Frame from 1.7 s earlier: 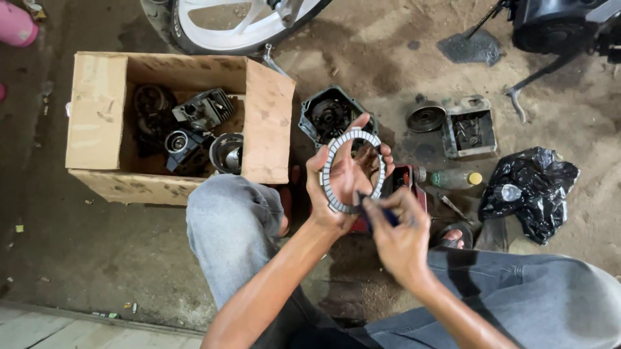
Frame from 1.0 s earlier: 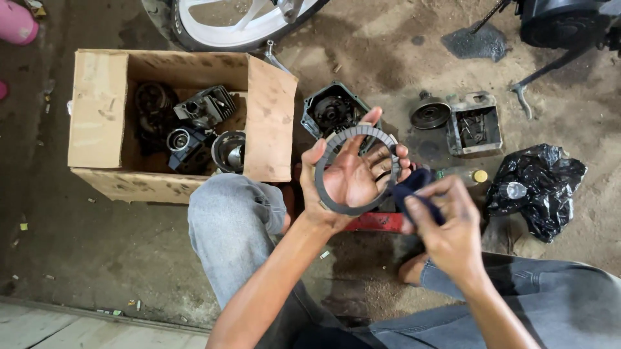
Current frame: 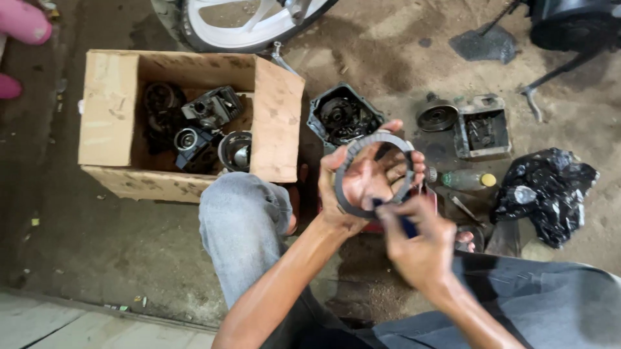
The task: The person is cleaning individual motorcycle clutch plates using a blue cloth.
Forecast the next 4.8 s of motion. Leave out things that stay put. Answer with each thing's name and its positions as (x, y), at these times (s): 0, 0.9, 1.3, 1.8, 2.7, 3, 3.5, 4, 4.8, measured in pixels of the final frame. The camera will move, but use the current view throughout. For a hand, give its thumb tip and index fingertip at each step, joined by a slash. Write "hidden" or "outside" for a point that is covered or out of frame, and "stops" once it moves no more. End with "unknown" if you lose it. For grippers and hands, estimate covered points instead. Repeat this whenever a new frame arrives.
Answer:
ring-shaped clutch plate: (375, 176) (370, 179) (370, 178) (384, 186) (398, 191) (391, 188) (396, 191) (389, 182) (393, 184)
dark blue cloth: (402, 221) (410, 217) (434, 206) (383, 228) (392, 220) (442, 214) (383, 214) (379, 219) (377, 207)
left hand: (344, 153)/(400, 123) (338, 155)/(397, 126) (337, 146)/(396, 121) (362, 153)/(419, 141) (385, 157)/(424, 148) (371, 143)/(422, 145) (386, 152)/(427, 138) (368, 139)/(412, 148) (382, 142)/(417, 138)
right hand: (383, 213)/(392, 214) (394, 216)/(403, 216) (443, 196)/(461, 186) (370, 228)/(370, 218) (363, 210)/(375, 211) (463, 199)/(461, 189) (361, 205)/(378, 205) (357, 215)/(370, 214) (359, 199)/(368, 199)

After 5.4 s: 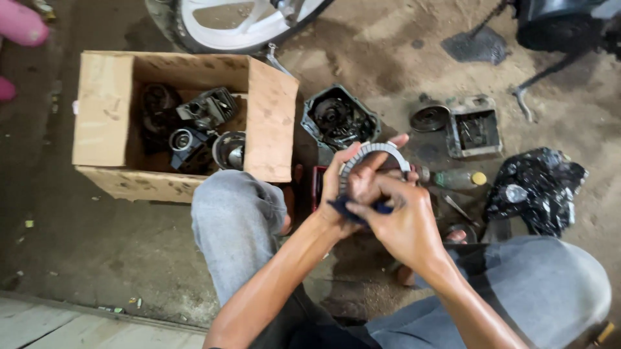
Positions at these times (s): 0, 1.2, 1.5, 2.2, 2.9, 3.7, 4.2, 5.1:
ring-shaped clutch plate: (375, 181) (379, 189) (382, 192) (379, 200) (381, 201) stops
dark blue cloth: (361, 210) (364, 225) (452, 198) (376, 190) (384, 183) (376, 199) (390, 189) (402, 188)
left hand: (355, 137)/(402, 133) (361, 150)/(409, 145) (360, 151)/(421, 147) (381, 148)/(416, 161) (375, 161)/(395, 170) (384, 150)/(413, 160) (373, 158)/(398, 175) (366, 173)/(384, 186)
right hand: (349, 210)/(359, 207) (354, 224)/(363, 217) (483, 157)/(493, 153) (364, 181)/(382, 181) (372, 173)/(392, 180) (356, 191)/(377, 198) (375, 172)/(391, 185) (386, 176)/(394, 179)

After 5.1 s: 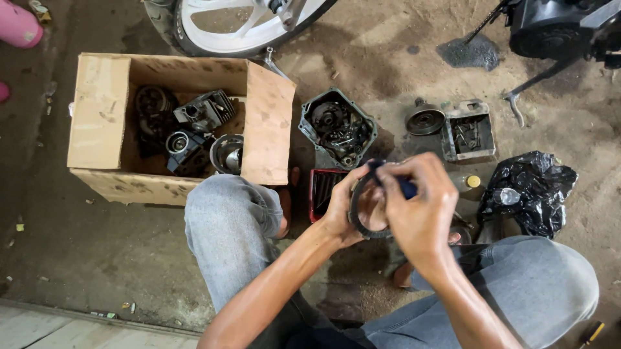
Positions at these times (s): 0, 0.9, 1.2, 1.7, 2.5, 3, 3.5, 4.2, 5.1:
ring-shaped clutch plate: (379, 199) (380, 199) (383, 203) (383, 202) (379, 192) (383, 195) (381, 194) (378, 184) (384, 192)
dark blue cloth: (396, 183) (390, 184) (400, 174) (403, 171) (397, 165) (401, 169) (398, 169) (387, 175) (374, 194)
left hand: (361, 170)/(379, 182) (369, 159)/(398, 171) (374, 167)/(394, 180) (374, 162)/(395, 180) (369, 156)/(389, 171) (373, 160)/(388, 178) (372, 159)/(389, 176) (367, 135)/(396, 148) (377, 144)/(410, 159)
right hand: (381, 171)/(388, 174) (381, 171)/(384, 177) (393, 163)/(396, 168) (398, 161)/(399, 166) (390, 152)/(393, 156) (397, 157)/(398, 162) (393, 154)/(393, 162) (379, 166)/(383, 169) (363, 177)/(368, 183)

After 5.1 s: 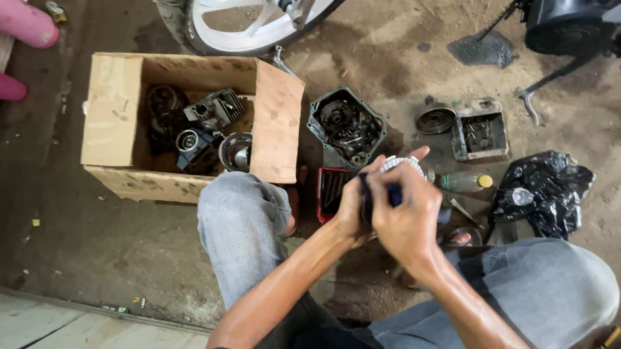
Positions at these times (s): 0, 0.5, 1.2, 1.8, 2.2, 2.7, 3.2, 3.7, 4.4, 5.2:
ring-shaped clutch plate: (393, 194) (397, 193) (380, 180) (366, 164) (359, 167) (360, 168) (359, 167) (359, 169) (366, 177) (375, 188)
dark blue cloth: (382, 196) (383, 207) (371, 225) (397, 218) (382, 223) (380, 219) (382, 218) (418, 199) (413, 196) (409, 194)
left hand: (386, 145)/(420, 161) (392, 154)/(431, 150) (358, 150)/(400, 138) (327, 136)/(383, 115) (322, 141)/(373, 120) (322, 142)/(373, 119) (319, 145)/(370, 118) (322, 138)/(382, 117) (334, 144)/(399, 128) (345, 158)/(389, 160)
right hand: (371, 179)/(376, 185) (372, 189)/(379, 196) (366, 217)/(371, 219) (401, 198)/(410, 197) (365, 212)/(377, 217) (372, 207)/(383, 212) (376, 204)/(387, 212) (437, 176)/(452, 183) (409, 179)/(425, 184) (401, 183)/(414, 189)

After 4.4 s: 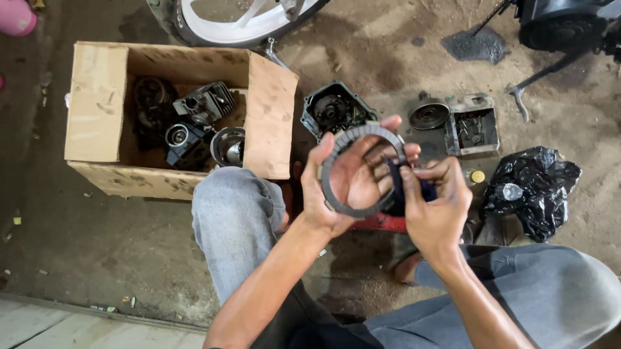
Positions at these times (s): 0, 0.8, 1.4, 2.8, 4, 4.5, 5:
ring-shaped clutch plate: (363, 171) (373, 182) (382, 189) (385, 189) (388, 185) (388, 195) (385, 197)
dark blue cloth: (409, 190) (405, 189) (419, 179) (416, 177) (425, 175) (407, 165) (404, 164)
left hand: (331, 138)/(396, 122) (342, 152)/(386, 154) (351, 151)/(406, 155) (358, 149)/(399, 152) (359, 144)/(403, 153) (383, 144)/(412, 156) (382, 161)/(405, 156)
right hand: (405, 174)/(421, 179) (397, 177)/(410, 183) (421, 152)/(436, 167) (407, 153)/(429, 162) (420, 149)/(440, 157) (396, 143)/(411, 160) (396, 143)/(409, 158)

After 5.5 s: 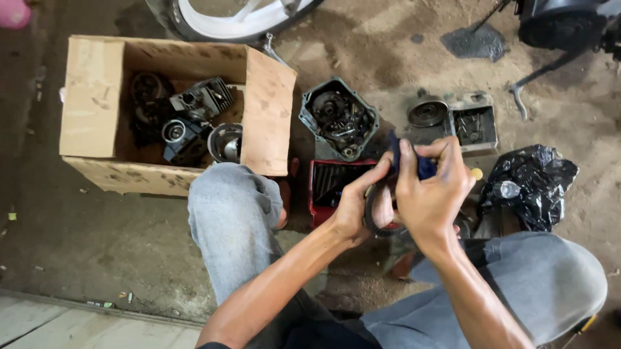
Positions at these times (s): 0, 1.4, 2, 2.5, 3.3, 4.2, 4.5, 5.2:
ring-shaped clutch plate: (390, 198) (387, 190) (376, 180) (367, 172) (371, 172) (352, 168) (348, 168) (370, 172)
dark blue cloth: (413, 164) (417, 177) (411, 197) (394, 182) (364, 233) (371, 202) (358, 223) (350, 230)
left hand: (397, 140)/(405, 171) (372, 147)/(410, 140) (362, 137)/(398, 134) (347, 130)/(388, 132) (367, 148)/(389, 130) (343, 134)/(370, 126) (334, 121)/(365, 127) (363, 152)/(384, 137)
right hand: (406, 143)/(418, 161) (407, 173)/(424, 170) (405, 179)/(409, 176) (402, 190)/(386, 170) (370, 207)/(359, 197) (356, 208)/(348, 199) (358, 203)/(349, 194) (378, 174)/(365, 163)

